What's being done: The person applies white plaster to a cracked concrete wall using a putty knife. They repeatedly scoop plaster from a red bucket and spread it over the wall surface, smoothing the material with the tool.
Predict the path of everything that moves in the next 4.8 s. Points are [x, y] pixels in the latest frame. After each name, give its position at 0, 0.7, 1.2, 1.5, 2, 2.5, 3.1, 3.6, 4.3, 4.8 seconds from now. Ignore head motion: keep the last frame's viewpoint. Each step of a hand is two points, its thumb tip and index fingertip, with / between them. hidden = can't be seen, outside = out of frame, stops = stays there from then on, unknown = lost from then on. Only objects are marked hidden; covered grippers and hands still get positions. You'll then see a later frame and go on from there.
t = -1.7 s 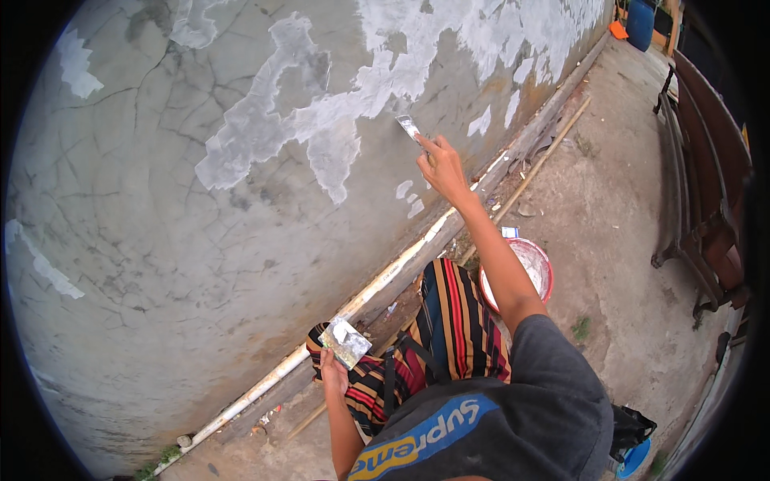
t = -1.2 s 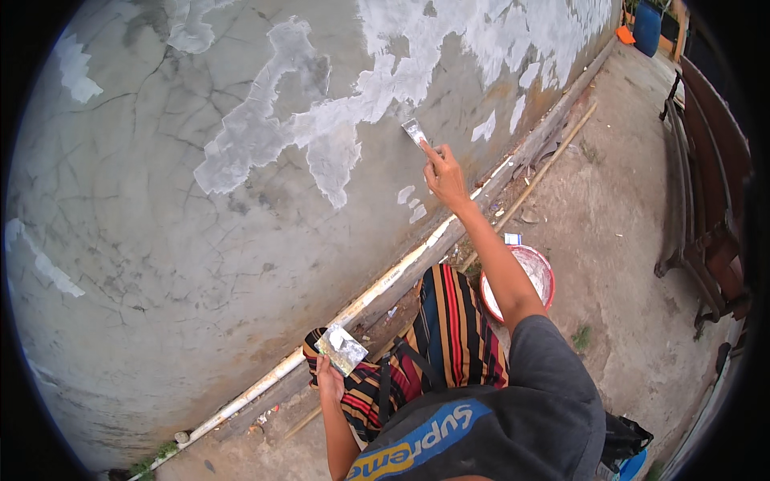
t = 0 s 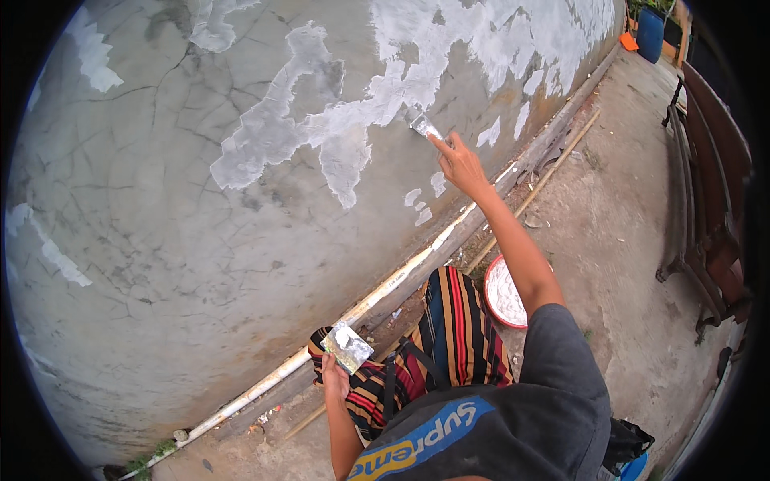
putty knife with yellow handle: [428, 130] [424, 125] [391, 261] [390, 304] [404, 307] [392, 308] [413, 330] [412, 325] [398, 300] [397, 310]
flat rectangular plaster scraper plate: [348, 348] [348, 346] [353, 329] [368, 312] [352, 319] [344, 322] [356, 333] stops
left hand: [331, 353]/[331, 345] [331, 352]/[333, 346] [335, 332]/[340, 324] [349, 310]/[357, 302] [334, 319]/[342, 312] [323, 321]/[331, 316] [336, 328]/[345, 321] stops
right hand: [446, 156]/[429, 134] [431, 154]/[424, 130] [413, 270]/[396, 253] [419, 312]/[393, 303] [433, 312]/[406, 306] [417, 311]/[395, 300] [421, 323]/[430, 331] [418, 315]/[427, 321] [409, 293]/[415, 289] [412, 305]/[416, 298]

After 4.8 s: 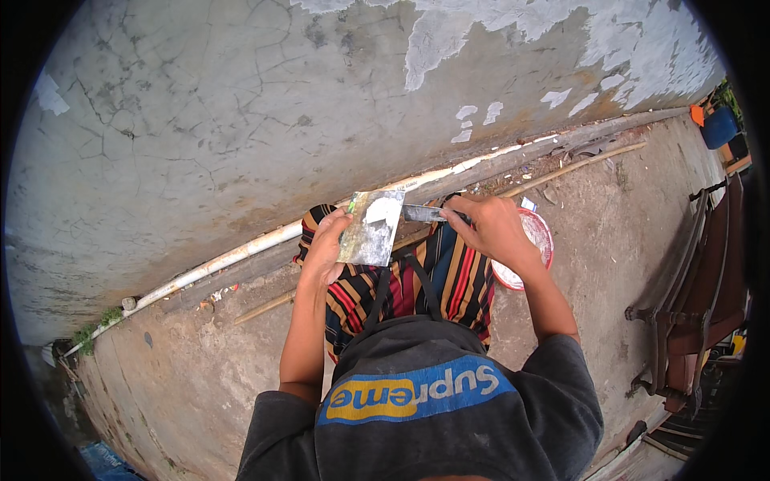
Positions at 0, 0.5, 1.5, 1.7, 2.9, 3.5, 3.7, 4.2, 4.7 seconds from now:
putty knife with yellow handle: [430, 214] [430, 191] [413, 214] [411, 219] [456, 172] [509, 77] [503, 70] [515, 74] [517, 76]
flat rectangular plaster scraper plate: [372, 227] [368, 222] [374, 224] [372, 224] [349, 224] [313, 242] stops
left hand: [352, 214]/[359, 207] [342, 209]/[348, 204] [351, 213]/[351, 206] [350, 211]/[351, 208] [329, 219]/[335, 213] [297, 245]/[300, 236] [294, 247]/[298, 239] [297, 241]/[302, 232] [297, 241]/[301, 234]
right hand: [449, 215]/[454, 209] [466, 207]/[451, 189] [442, 220]/[439, 216] [441, 226]/[442, 224] [469, 185]/[455, 169] [495, 94]/[506, 80] [488, 88]/[501, 71] [511, 94]/[515, 77] [512, 95]/[515, 80]

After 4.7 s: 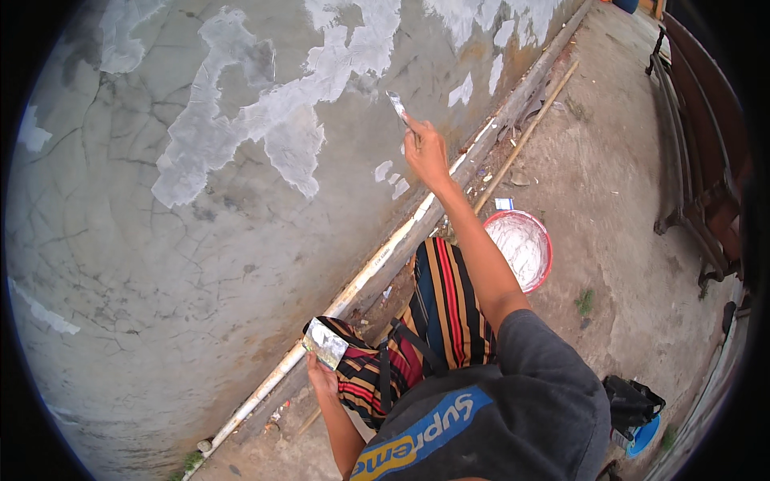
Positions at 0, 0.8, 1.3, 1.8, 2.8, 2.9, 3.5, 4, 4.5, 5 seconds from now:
putty knife with yellow handle: [401, 112] [395, 103] [391, 106] [399, 96] [393, 115] [398, 115] [390, 104] [379, 109] [375, 111] [387, 96]
right hand: [407, 133]/[402, 115] [404, 124]/[400, 108] [390, 130]/[391, 112] [408, 118]/[404, 104] [401, 134]/[399, 118] [406, 131]/[404, 114] [396, 124]/[396, 108] [388, 129]/[386, 112] [384, 129]/[384, 113] [391, 117]/[391, 103]

